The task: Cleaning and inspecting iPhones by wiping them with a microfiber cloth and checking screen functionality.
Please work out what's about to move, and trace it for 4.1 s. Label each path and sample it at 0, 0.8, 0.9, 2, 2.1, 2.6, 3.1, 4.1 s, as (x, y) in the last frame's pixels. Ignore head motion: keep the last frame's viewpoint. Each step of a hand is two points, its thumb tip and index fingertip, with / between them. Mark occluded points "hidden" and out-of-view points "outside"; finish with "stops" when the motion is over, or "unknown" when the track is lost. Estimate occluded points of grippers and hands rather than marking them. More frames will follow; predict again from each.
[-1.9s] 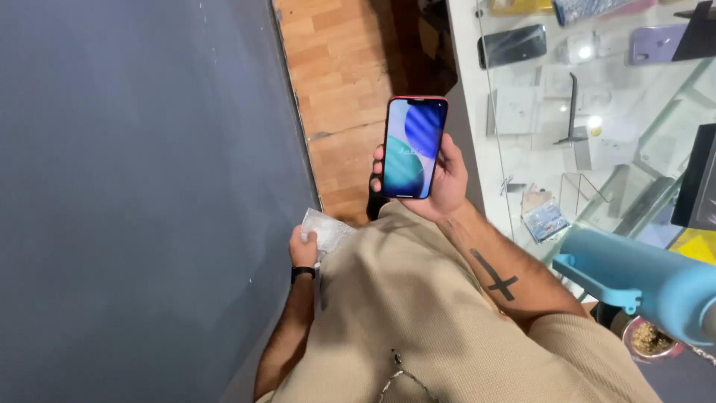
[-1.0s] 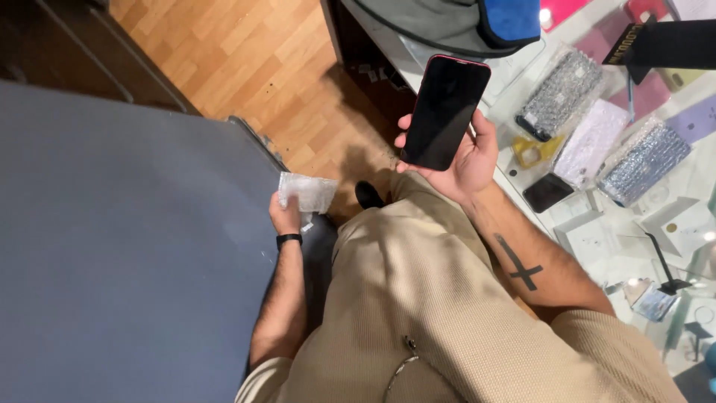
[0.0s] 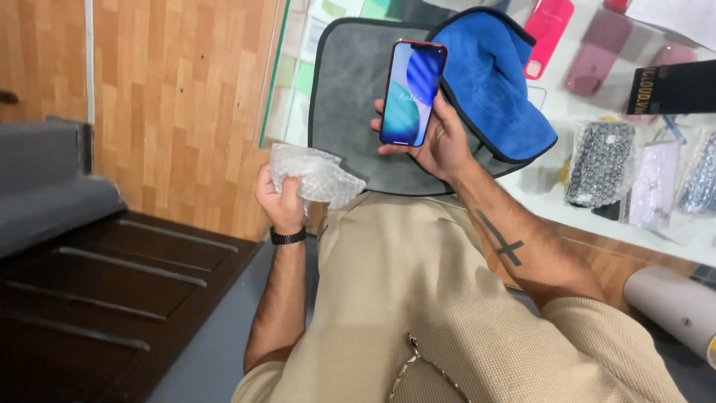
red iPhone: (413, 94) (390, 95) (392, 93) (384, 95) stops
empty bubble wrap pouch: (314, 177) (351, 172) (353, 174) (344, 169) stops
left hand: (293, 177)/(287, 168) (327, 156)/(333, 144) (333, 159)/(338, 148) (323, 152)/(328, 143) stops
right hand: (435, 98)/(421, 73) (408, 94)/(398, 83) (399, 102)/(405, 85) (373, 139)/(403, 97) (374, 137)/(403, 97) (358, 130)/(377, 80) (369, 124)/(391, 71) (372, 141)/(395, 94)

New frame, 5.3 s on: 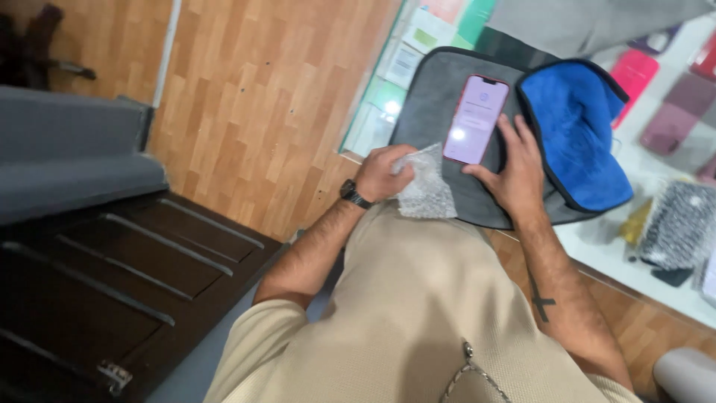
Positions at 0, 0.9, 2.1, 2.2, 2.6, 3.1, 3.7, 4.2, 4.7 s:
empty bubble wrap pouch: (425, 185) (423, 183) (427, 180) (428, 180) (428, 181) (429, 181) (432, 178) (510, 228) (574, 274)
left hand: (411, 163)/(418, 150) (409, 165)/(419, 153) (409, 161)/(415, 152) (409, 161)/(416, 153) (410, 161)/(418, 151) (410, 161)/(418, 153) (415, 161)/(418, 152) (514, 232)/(527, 208) (538, 256)/(551, 243)
right hand: (465, 171)/(502, 116) (458, 170)/(493, 122) (479, 154)/(508, 117) (482, 151)/(507, 118) (486, 149)/(507, 119) (487, 148)/(506, 120) (493, 146)/(510, 121) (506, 235)/(510, 221) (578, 283)/(580, 278)

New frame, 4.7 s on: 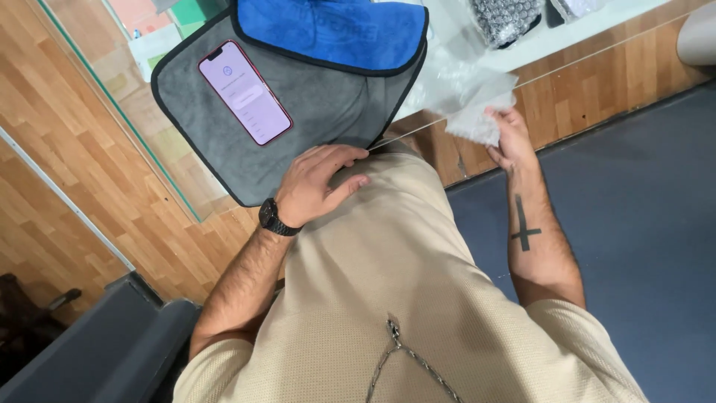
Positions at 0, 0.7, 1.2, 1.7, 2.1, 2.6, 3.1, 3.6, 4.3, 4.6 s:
blue microfiber cloth: (333, 28) (333, 28) (333, 28) (330, 17) (309, 23) (296, 35) (307, 29) (335, 33) stops
left hand: (366, 176)/(367, 152) (302, 164)/(301, 164) (284, 131)/(230, 138) (268, 139)/(220, 113) (256, 143)/(200, 123) (258, 150)/(182, 125) (256, 146)/(192, 123) (262, 142)/(202, 127) (283, 144)/(227, 118) (282, 141)/(211, 119)
right hand: (488, 111)/(487, 104) (436, 127)/(437, 133) (342, 128)/(336, 123) (261, 71)/(234, 40) (227, 75)/(223, 60) (216, 92)/(206, 83) (234, 54)/(235, 46) (252, 52)/(242, 43) (256, 55)/(242, 44) (260, 55)/(250, 49)

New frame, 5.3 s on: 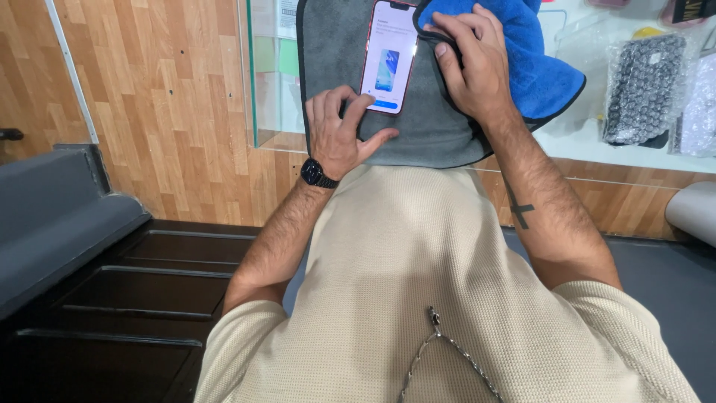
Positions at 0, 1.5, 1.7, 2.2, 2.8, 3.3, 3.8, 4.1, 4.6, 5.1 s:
blue microfiber cloth: (512, 54) (514, 57) (522, 59) (491, 53) stops
left hand: (399, 130)/(370, 100) (396, 126)/(366, 93) (395, 132)/(364, 93) (393, 133)/(366, 89) (383, 122)/(350, 84) (344, 105)/(339, 79) (350, 123)/(347, 104) (350, 121)/(340, 90) (357, 119)/(344, 84) (355, 119)/(341, 79)
right hand: (442, 43)/(439, 14) (447, 45)/(443, 18) (460, 36)/(439, 28) (388, 112)/(405, 69) (389, 110)/(401, 81) (374, 118)/(388, 75) (360, 136)/(369, 78) (357, 139)/(354, 80) (364, 131)/(376, 74) (361, 131)/(368, 79)

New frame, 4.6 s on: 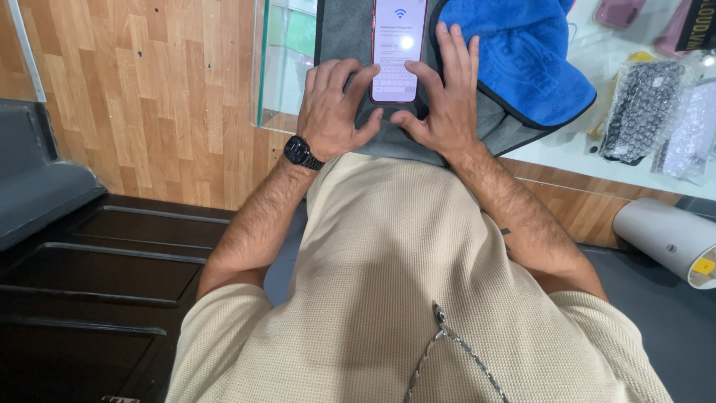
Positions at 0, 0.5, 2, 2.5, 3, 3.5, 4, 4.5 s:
right hand: (392, 122)/(408, 64) (390, 122)/(399, 67) (391, 123)/(396, 67) (411, 66)/outside (423, 78)/(444, 16) (446, 58)/(460, 15) outside/(581, 394) outside

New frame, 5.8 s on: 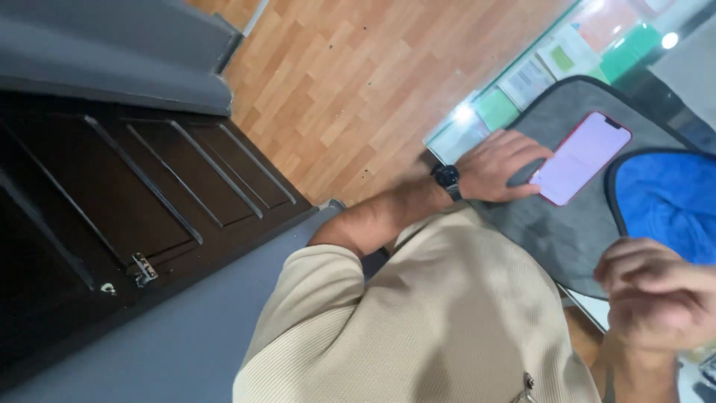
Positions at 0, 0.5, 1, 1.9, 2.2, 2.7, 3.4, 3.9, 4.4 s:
left hand: (542, 188)/(550, 157) (537, 187)/(546, 157) (546, 185)/(559, 154) (554, 192)/(559, 156) (556, 195)/(559, 157) (556, 195)/(558, 157) (554, 196)/(560, 159) (555, 200)/(559, 161) (550, 195)/(561, 156)
right hand: (668, 314)/(643, 284) (652, 195)/(637, 224) (640, 195)/(623, 212) (638, 193)/(629, 216) stops

